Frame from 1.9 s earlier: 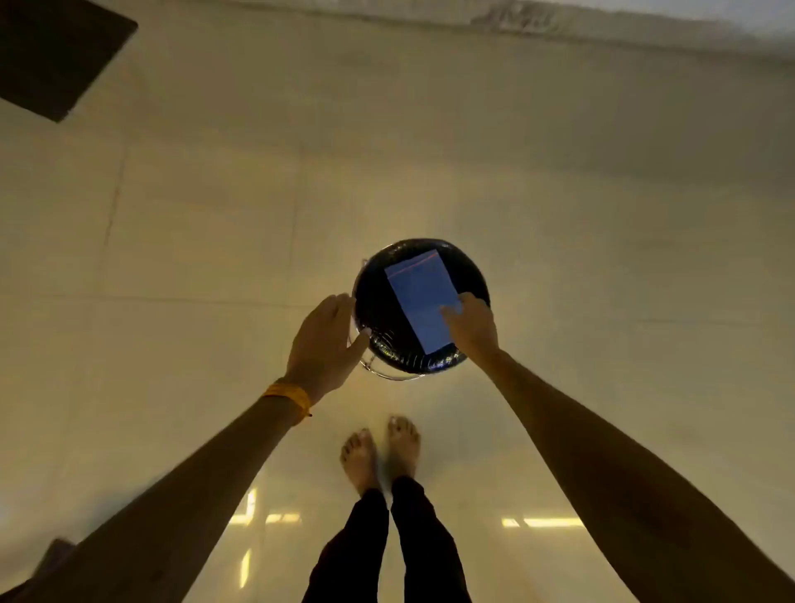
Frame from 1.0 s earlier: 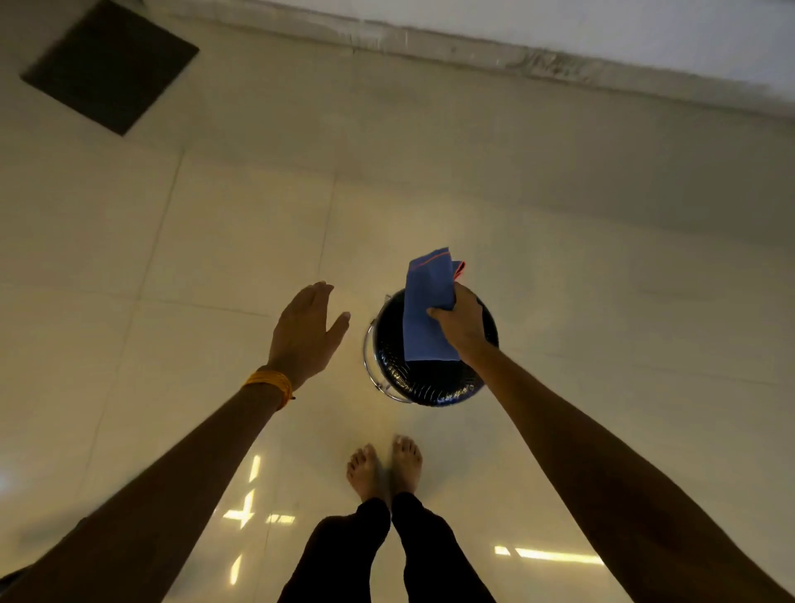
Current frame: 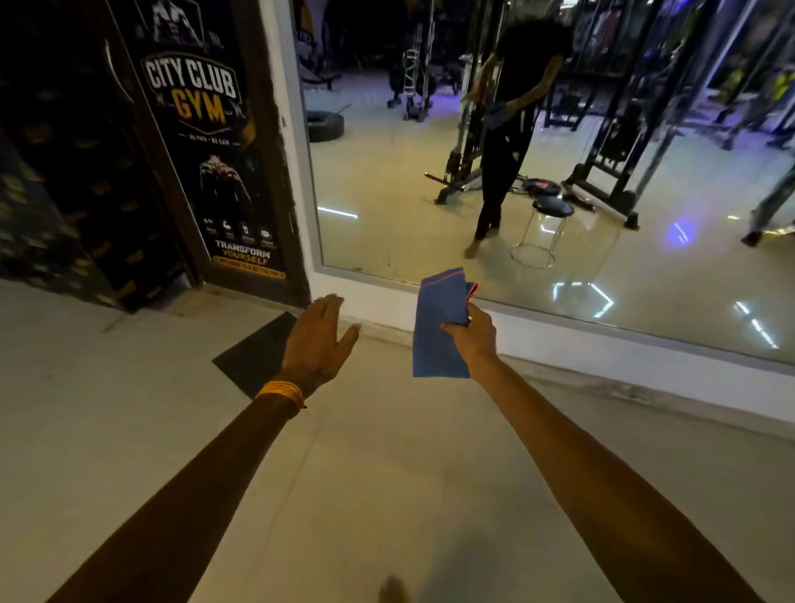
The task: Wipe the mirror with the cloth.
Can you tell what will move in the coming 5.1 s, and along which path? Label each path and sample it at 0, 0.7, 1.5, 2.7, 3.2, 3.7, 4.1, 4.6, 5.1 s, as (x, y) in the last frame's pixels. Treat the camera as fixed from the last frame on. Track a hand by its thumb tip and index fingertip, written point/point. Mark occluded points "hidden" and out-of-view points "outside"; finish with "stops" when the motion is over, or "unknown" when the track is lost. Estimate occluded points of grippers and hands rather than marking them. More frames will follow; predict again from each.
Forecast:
folded blue cloth with red trim: (442, 324) (366, 110) outside outside outside outside outside outside outside
left hand: (355, 326)/(338, 305) (302, 127)/(292, 110) outside outside outside outside outside (297, 8)/outside outside
right hand: (445, 327)/(450, 317) (367, 108)/(376, 103) outside outside outside outside outside outside outside

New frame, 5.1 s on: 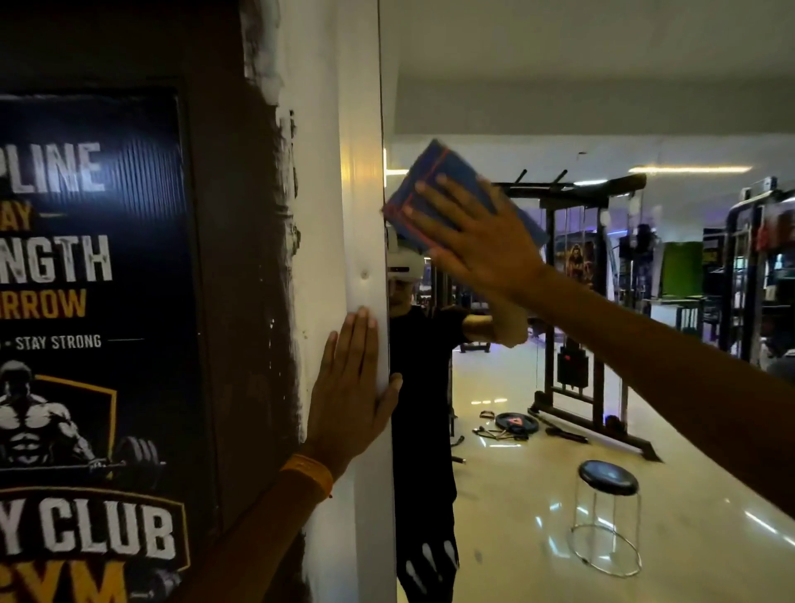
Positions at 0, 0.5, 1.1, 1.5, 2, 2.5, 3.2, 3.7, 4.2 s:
folded blue cloth with red trim: (463, 216) (494, 133) (513, 285) (516, 270) (511, 254) (547, 206) (541, 213) (548, 129) (658, 182)
left hand: (397, 369)/(368, 316) (393, 306)/(360, 255) (395, 256)/(365, 202) (399, 239)/(373, 185) (396, 223)/(370, 173) (407, 196)/(374, 149) (416, 175)/(377, 120) (404, 168)/(379, 115) (450, 206)/(426, 155)
right hand: (428, 245)/(412, 200) (454, 149)/(458, 95) (473, 318)/(465, 270) (473, 297)/(472, 247) (475, 284)/(464, 234) (510, 230)/(505, 181) (500, 238)/(498, 186) (509, 151)/(501, 102) (617, 179)/(635, 132)

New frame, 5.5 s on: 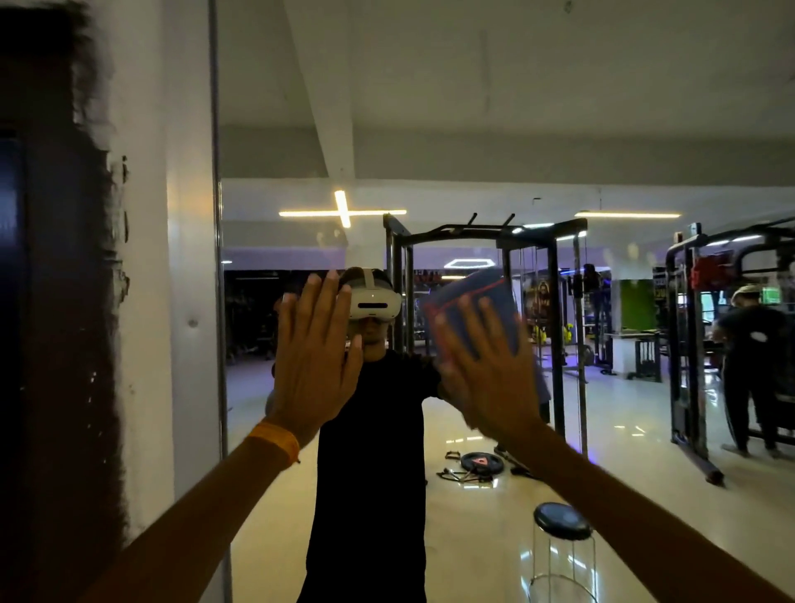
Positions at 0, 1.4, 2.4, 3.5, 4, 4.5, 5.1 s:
folded blue cloth with red trim: (486, 348) (495, 330) (584, 252) (543, 302) (543, 312) (601, 282) (571, 270)
left hand: (355, 333)/(340, 284) (349, 357)/(339, 309) (405, 259)/(388, 211) (434, 253)/(415, 207) (431, 271)/(416, 223) (436, 286)/(420, 239) (476, 244)/(455, 200)
right hand: (444, 355)/(450, 309) (466, 350)/(460, 305) (549, 241)/(576, 203) (511, 320)/(504, 272) (510, 324)/(509, 278) (571, 270)/(592, 228) (537, 286)/(531, 240)

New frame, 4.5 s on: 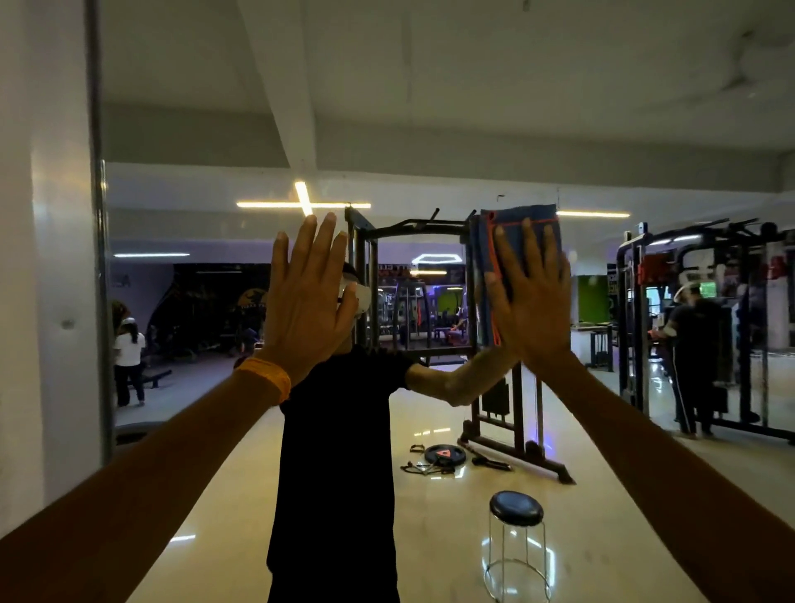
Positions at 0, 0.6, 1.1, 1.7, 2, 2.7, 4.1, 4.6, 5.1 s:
folded blue cloth with red trim: (522, 279) (493, 266) (534, 170) (590, 242) (601, 259) (544, 308) (611, 320) (645, 282) (644, 197)
left hand: (354, 282)/(339, 232) (397, 238)/(377, 192) (409, 188)/(383, 151) (451, 233)/(430, 185) (461, 243)/(438, 191) (463, 243)/(439, 191) (453, 319)/(439, 268) (456, 316)/(438, 266) (511, 201)/(483, 158)
right hand: (493, 266)/(514, 224) (460, 282)/(455, 235) (509, 168)/(513, 124) (560, 229)/(577, 194) (585, 248)/(597, 211) (518, 325)/(512, 282) (587, 313)/(599, 276) (626, 267)/(646, 238) (618, 182)/(640, 150)

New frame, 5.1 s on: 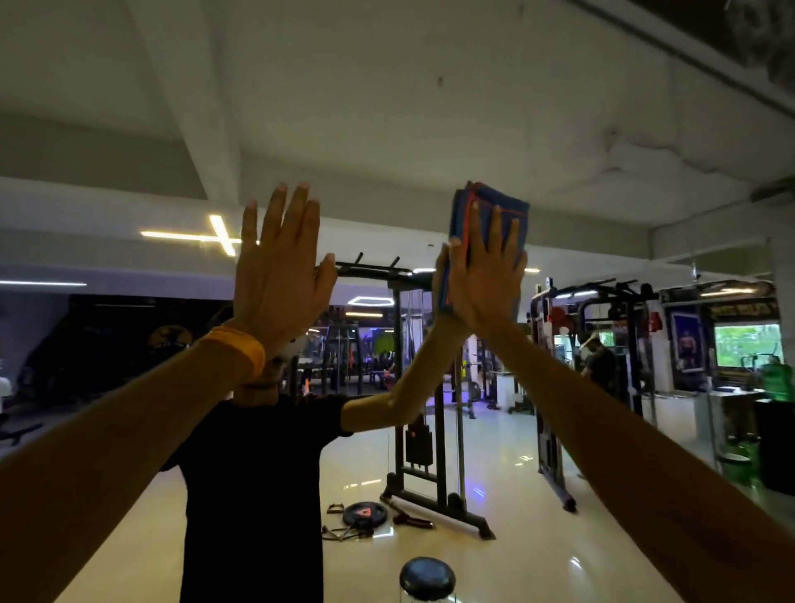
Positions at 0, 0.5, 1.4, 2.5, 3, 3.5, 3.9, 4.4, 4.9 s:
folded blue cloth with red trim: (486, 255) (494, 235) (510, 284) (549, 372) (583, 385) (597, 375) (600, 374) (600, 335) (565, 324)
left hand: (332, 249)/(308, 199) (336, 259)/(306, 205) (410, 242)/(383, 188) (427, 370)/(408, 316) (429, 378)/(410, 325) (430, 381)/(411, 326) (442, 377)/(423, 324) (466, 339)/(452, 286) (472, 340)/(452, 285)
right hand: (457, 237)/(482, 207) (461, 227)/(481, 188) (482, 287)/(491, 246) (529, 380)/(527, 339) (565, 375)/(572, 341) (579, 356)/(601, 329) (587, 357)/(599, 328) (576, 313)/(598, 286) (537, 312)/(564, 279)

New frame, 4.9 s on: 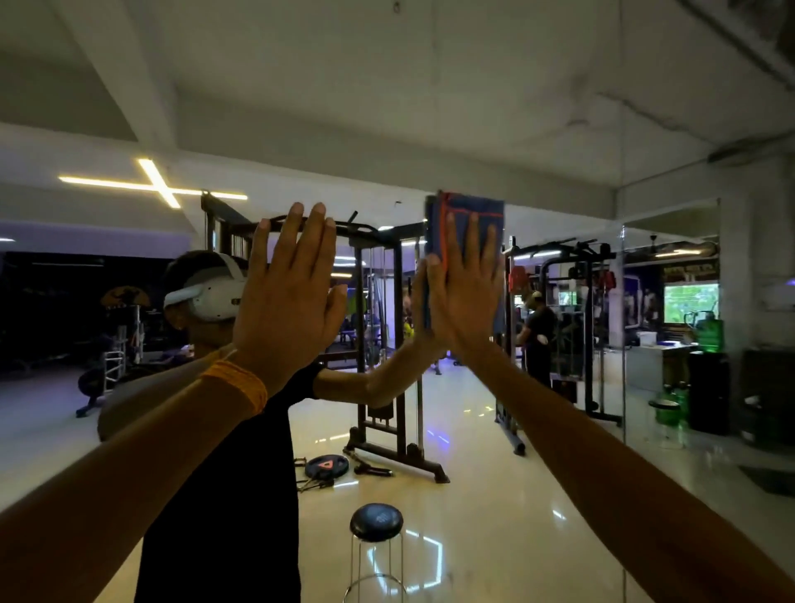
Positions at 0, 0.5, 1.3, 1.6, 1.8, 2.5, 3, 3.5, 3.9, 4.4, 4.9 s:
folded blue cloth with red trim: (467, 265) (451, 269) (524, 222) (508, 269) (497, 275) (474, 271) (443, 200) (453, 220) (417, 305) (478, 331) (541, 293)
left hand: (348, 280)/(324, 214) (361, 241)/(337, 180) (395, 227)/(367, 174) (394, 253)/(370, 198) (389, 272)/(369, 218) (374, 271)/(350, 213) (340, 239)/(313, 179) (307, 260)/(294, 202) (301, 263)/(286, 203) (356, 312)/(343, 252) (420, 306)/(406, 254)
right hand: (436, 251)/(468, 213) (419, 268)/(436, 223) (495, 216)/(511, 179) (483, 286)/(476, 241) (467, 294)/(472, 248) (450, 291)/(437, 249) (420, 223)/(405, 176) (426, 229)/(426, 184) (391, 334)/(381, 286) (452, 343)/(454, 302) (516, 293)/(525, 252)

